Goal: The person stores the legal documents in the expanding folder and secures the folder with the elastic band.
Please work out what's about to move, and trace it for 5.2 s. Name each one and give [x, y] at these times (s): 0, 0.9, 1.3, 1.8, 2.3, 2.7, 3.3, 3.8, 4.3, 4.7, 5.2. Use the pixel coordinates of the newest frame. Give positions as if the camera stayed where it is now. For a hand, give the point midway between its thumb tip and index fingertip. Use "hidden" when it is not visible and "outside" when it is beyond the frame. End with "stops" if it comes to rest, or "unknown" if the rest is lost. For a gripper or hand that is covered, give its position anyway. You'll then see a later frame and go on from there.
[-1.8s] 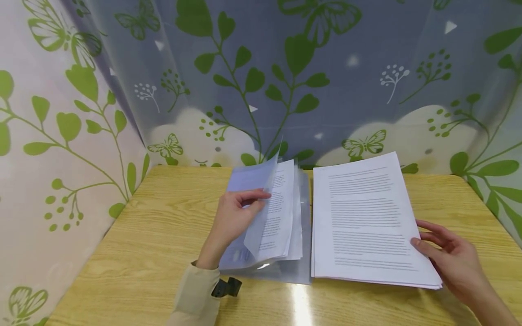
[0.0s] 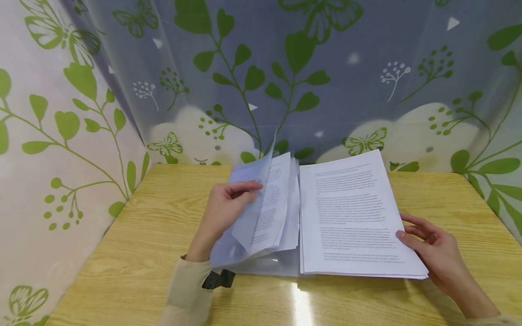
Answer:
stack of printed white documents: [354, 216] [353, 209] [348, 208] [352, 203] [351, 207] [348, 208] [339, 209] [334, 209] [329, 210] [328, 211] [325, 212]
right hand: [389, 220] [390, 215] [387, 212] [391, 207] [389, 213] [386, 214] [377, 213] [372, 212] [366, 212] [363, 213] [361, 214]

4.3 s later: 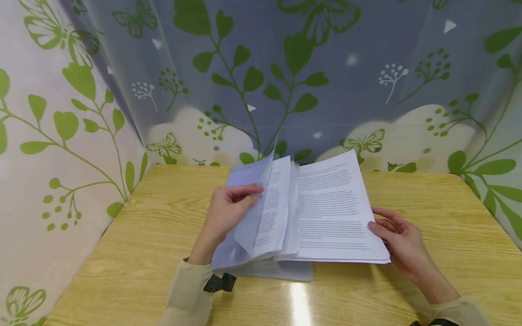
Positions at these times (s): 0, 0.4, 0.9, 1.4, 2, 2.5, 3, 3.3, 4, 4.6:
stack of printed white documents: [327, 210] [326, 211] [323, 212] [320, 213] [317, 215] [317, 218] [316, 219] [315, 220] stops
right hand: [364, 212] [361, 214] [359, 215] [356, 213] [352, 213] [351, 216] [349, 217] [348, 217] [341, 218] [338, 219]

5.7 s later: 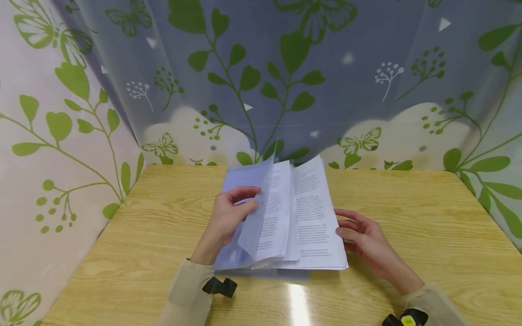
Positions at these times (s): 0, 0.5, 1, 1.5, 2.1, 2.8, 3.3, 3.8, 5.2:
stack of printed white documents: [308, 216] [306, 218] [306, 217] [305, 217] [304, 218] [303, 221] [302, 225] [301, 226] hidden
right hand: [332, 216] [327, 216] [324, 216] [318, 215] [310, 216] [303, 216] stops

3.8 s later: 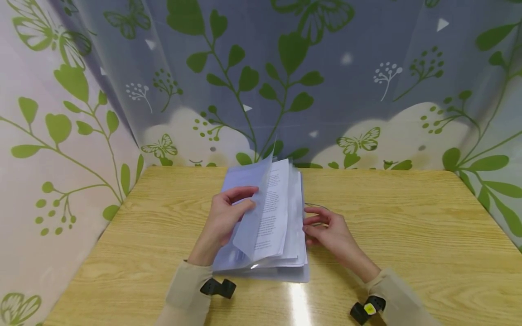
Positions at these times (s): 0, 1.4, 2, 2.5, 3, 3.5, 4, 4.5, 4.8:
translucent lavender expanding folder: [256, 220] [258, 221] [260, 219] [259, 218] [261, 218] [260, 218] [264, 219] [270, 220] [270, 220]
thin gray elastic loop: [319, 206] [319, 206] [322, 211] [321, 210] [321, 211] [322, 213] [324, 213] [329, 215] [324, 212]
left hand: [256, 195] [266, 201] [280, 206] [288, 209] [293, 213] [297, 227] [272, 225] [276, 235] [276, 235]
right hand: [302, 216] [302, 218] [327, 207] [326, 209] [326, 211] [327, 213] [330, 214] [336, 212] [326, 207]

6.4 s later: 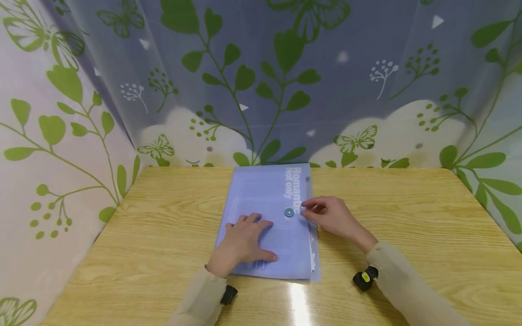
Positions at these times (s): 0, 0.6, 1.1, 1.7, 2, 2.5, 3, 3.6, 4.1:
thin gray elastic loop: [304, 210] [296, 211] [294, 211] [291, 211] [291, 211] [291, 211] [291, 212] [294, 212] hidden
right hand: [301, 208] [295, 210] [291, 210] stops

